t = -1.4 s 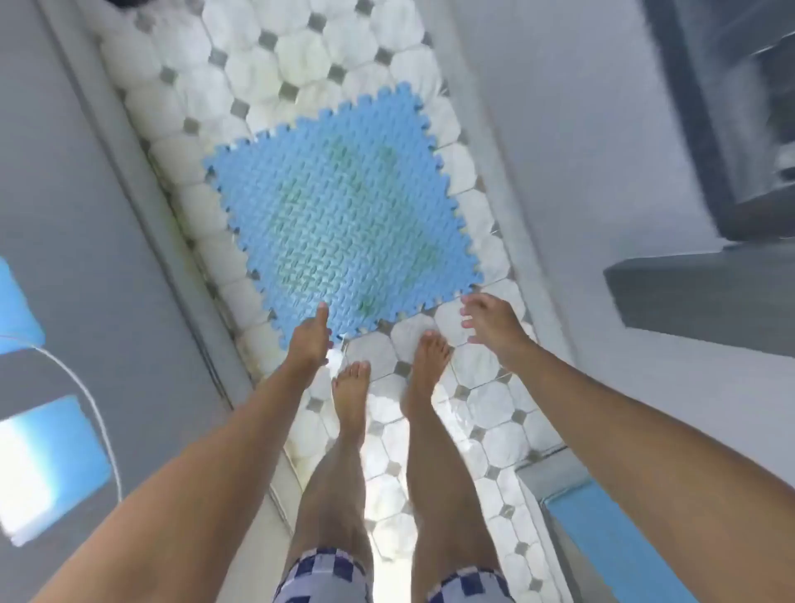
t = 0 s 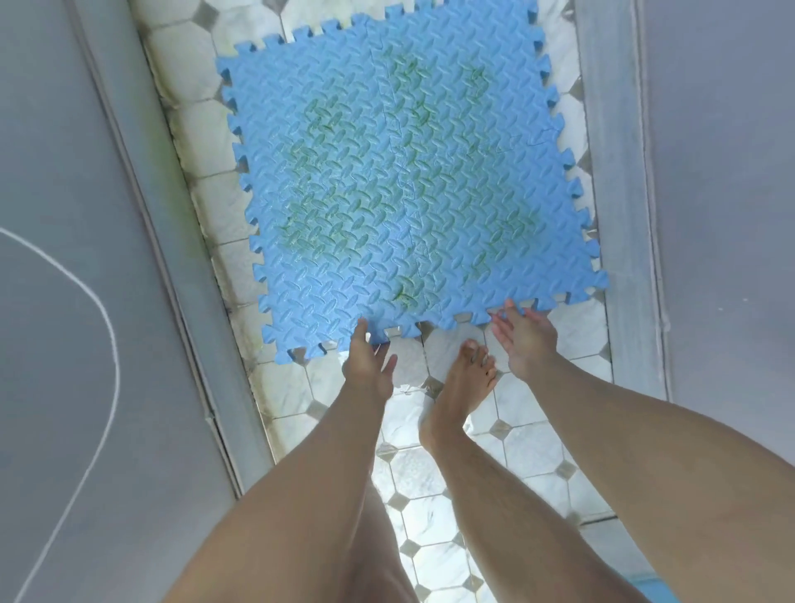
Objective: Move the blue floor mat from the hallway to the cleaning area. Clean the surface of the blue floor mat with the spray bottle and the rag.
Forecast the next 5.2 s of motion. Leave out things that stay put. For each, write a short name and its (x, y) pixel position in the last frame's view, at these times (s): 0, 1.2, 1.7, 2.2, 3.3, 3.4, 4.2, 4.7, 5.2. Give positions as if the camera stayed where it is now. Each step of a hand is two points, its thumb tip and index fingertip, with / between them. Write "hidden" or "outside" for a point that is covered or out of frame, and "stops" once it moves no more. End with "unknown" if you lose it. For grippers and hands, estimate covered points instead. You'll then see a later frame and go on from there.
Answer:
blue foam floor mat: (407, 180) (495, 563) outside outside outside outside stops
left hand: (370, 311)/(377, 333) outside outside outside outside outside unknown
right hand: (504, 305)/(512, 308) outside outside outside outside outside unknown

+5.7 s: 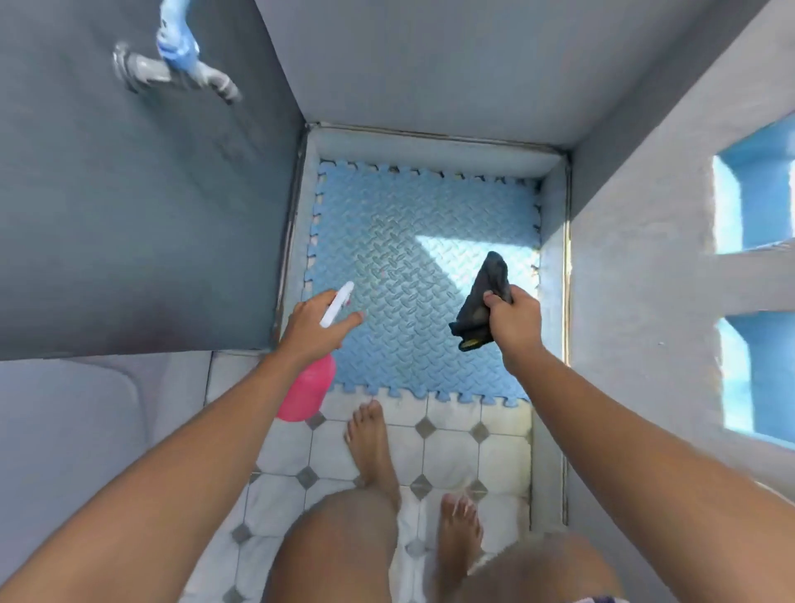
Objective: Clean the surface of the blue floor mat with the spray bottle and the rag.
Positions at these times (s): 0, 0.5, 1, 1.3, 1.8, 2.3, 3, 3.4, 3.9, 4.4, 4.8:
pink spray bottle: (308, 375) (338, 358) (347, 352) (358, 344) (360, 345) (341, 359) (314, 384) (298, 386) (303, 397) (328, 396) (354, 396)
dark gray rag: (482, 302) (498, 273) (526, 274) (526, 273) (522, 278) (511, 281) (508, 283) (507, 282) (469, 288) (427, 353) (519, 285)
left hand: (364, 314)/(348, 309) (410, 331)/(389, 332) (415, 309)/(383, 316) (434, 318)/(404, 319) (438, 321)/(413, 321) (424, 338)/(397, 339) (395, 364)/(367, 360) (387, 382)/(360, 371) (381, 376)/(352, 377) (398, 366)/(369, 366) (429, 375)/(404, 373)
right hand: (489, 297)/(486, 302) (499, 267)/(501, 274) (537, 271)/(533, 271) (539, 274)/(532, 275) (528, 276)/(523, 272) (518, 290)/(518, 269) (509, 290)/(511, 269) (506, 287)/(508, 266) (460, 292)/(464, 281) (440, 363)/(422, 353) (508, 288)/(522, 288)

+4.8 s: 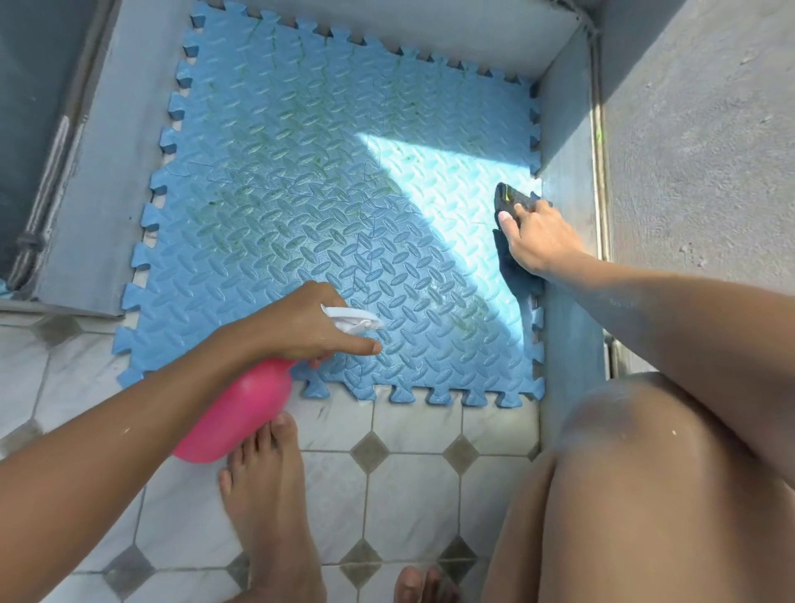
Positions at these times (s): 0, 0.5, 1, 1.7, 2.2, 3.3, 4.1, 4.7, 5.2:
pink spray bottle: (242, 400) (255, 385) (256, 378) (249, 368) (202, 380) (118, 421) (120, 422) (147, 388) (180, 328)
dark gray rag: (515, 218) (414, 356) (498, 255) (487, 210) (407, 227) (431, 200) stops
left hand: (379, 347)/(330, 345) (368, 282)/(326, 303) (369, 282)/(335, 299) (330, 248)/(318, 260) (271, 231)/(251, 274) (187, 283)/(153, 321) (205, 292)/(156, 328) (213, 231)/(168, 279) (285, 214)/(228, 234)
right hand: (505, 213)/(520, 223) (422, 382)/(404, 361) (508, 256)/(509, 240) (500, 202)/(502, 189) (419, 222)/(408, 206) (449, 190)/(448, 170) stops

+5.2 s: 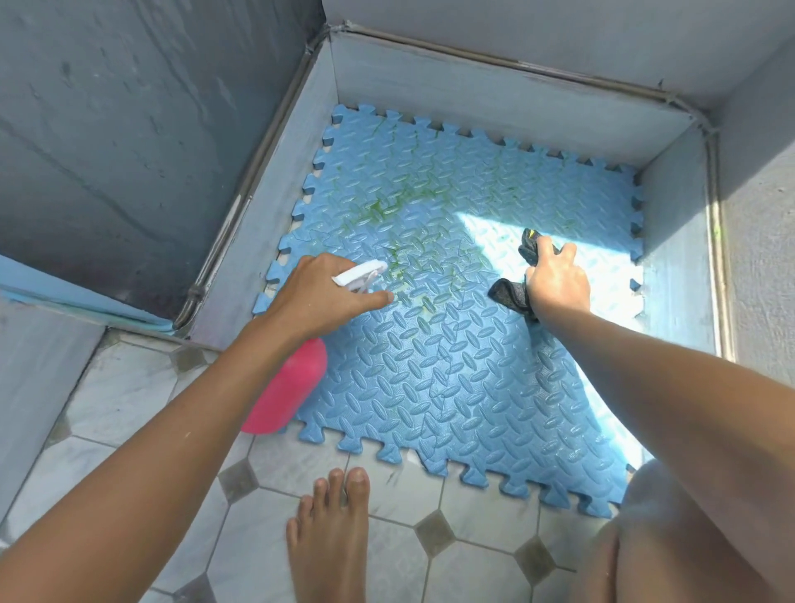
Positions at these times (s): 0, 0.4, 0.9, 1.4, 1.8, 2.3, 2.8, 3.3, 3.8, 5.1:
pink spray bottle: (288, 379) (248, 402) (239, 398) (249, 411) (215, 433) (216, 418) (212, 406) (210, 385) (337, 297) (395, 253)
dark gray rag: (519, 276) (508, 279) (425, 270) (359, 375) (357, 374) (331, 211) (320, 313) (315, 407) (456, 296) (523, 160)
left hand: (391, 287)/(340, 299) (324, 277)/(294, 307) (291, 259)/(274, 287) (325, 486)/(325, 466) (271, 295)/(229, 342) (243, 296)/(226, 336) (264, 271)/(232, 315) (269, 252)/(236, 289) (423, 212)/(381, 222) (460, 150)/(418, 184)
right hand: (541, 270)/(543, 250) (508, 260)/(522, 255) (426, 257)/(422, 238) (354, 396)/(344, 379) (343, 388)/(335, 371) (331, 196)/(330, 184) (309, 309)/(287, 294) (335, 429)/(312, 424) (465, 303)/(448, 288) (517, 158)/(525, 155)

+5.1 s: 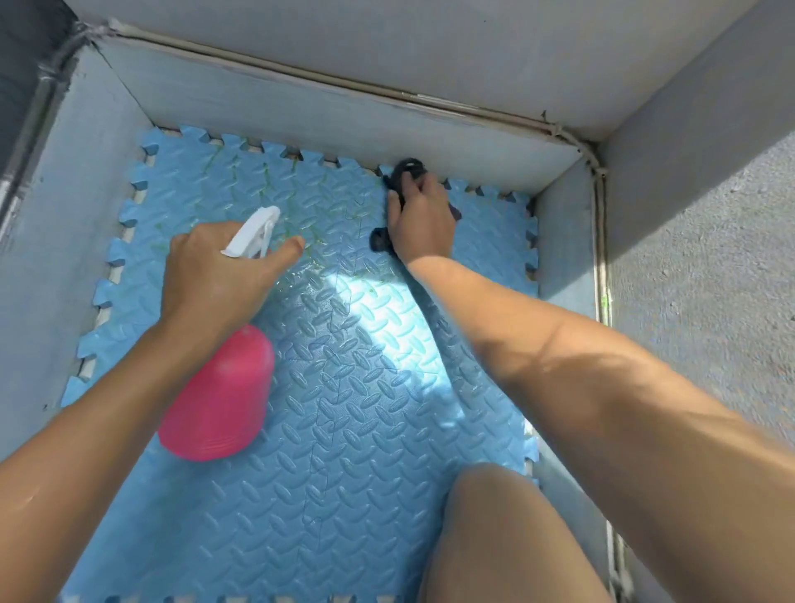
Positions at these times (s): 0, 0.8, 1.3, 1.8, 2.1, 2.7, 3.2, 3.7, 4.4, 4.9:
pink spray bottle: (221, 385) (241, 387) (225, 392) (152, 458) (126, 475) outside (41, 495) (38, 485) (59, 479) (54, 531)
dark gray rag: (404, 196) (358, 313) (487, 206) (414, 265) (410, 247) (410, 244) (408, 244) (252, 161) (306, 228) (410, 185)
left hand: (296, 232)/(252, 270) (343, 260)/(294, 281) (324, 259)/(271, 275) (286, 305)/(230, 326) (238, 290)/(194, 328) (207, 380)/(150, 419) (119, 289)/(105, 335) (116, 311)/(99, 323) (140, 298)/(121, 314) (211, 340)/(159, 381)
right hand: (395, 197)/(407, 188) (363, 327)/(352, 308) (497, 218)/(504, 193) (493, 257)/(490, 224) (387, 272)/(416, 236) (390, 273)/(414, 242) (388, 273)/(412, 242) (225, 196)/(245, 167) (307, 270)/(304, 244) (413, 210)/(417, 187)

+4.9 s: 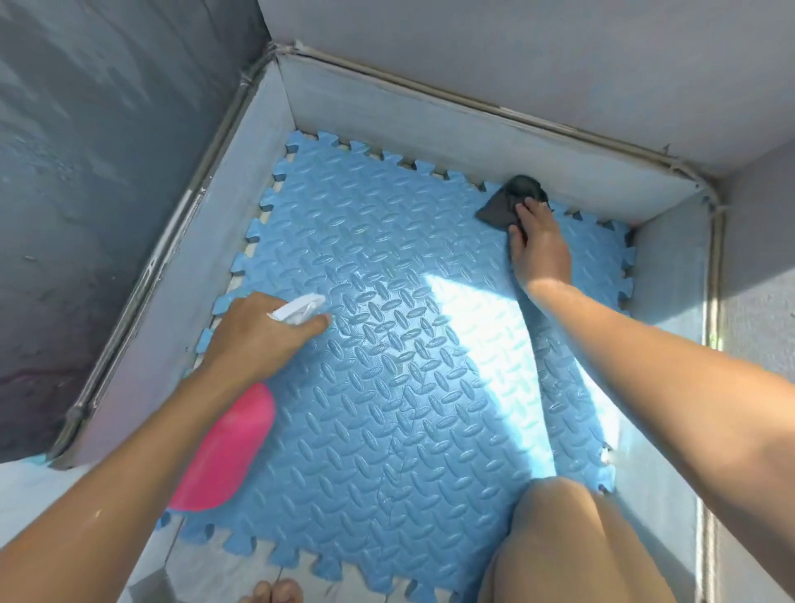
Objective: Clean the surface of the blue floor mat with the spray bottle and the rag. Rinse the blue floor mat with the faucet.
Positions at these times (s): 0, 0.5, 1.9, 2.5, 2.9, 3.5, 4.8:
pink spray bottle: (227, 438) (160, 490) outside outside outside outside hidden
dark gray rag: (512, 203) (462, 214) (334, 310) (176, 469) (274, 261) (298, 360) outside
left hand: (329, 314)/(283, 342) (274, 344)/(222, 372) (246, 552)/(253, 542) (243, 565)/(235, 548) (239, 570)/(235, 551) outside unknown
right hand: (513, 226)/(518, 205) (458, 246)/(459, 227) (364, 328)/(346, 304) (219, 497)/(181, 487) (305, 285)/(290, 263) (317, 364)/(305, 358) unknown

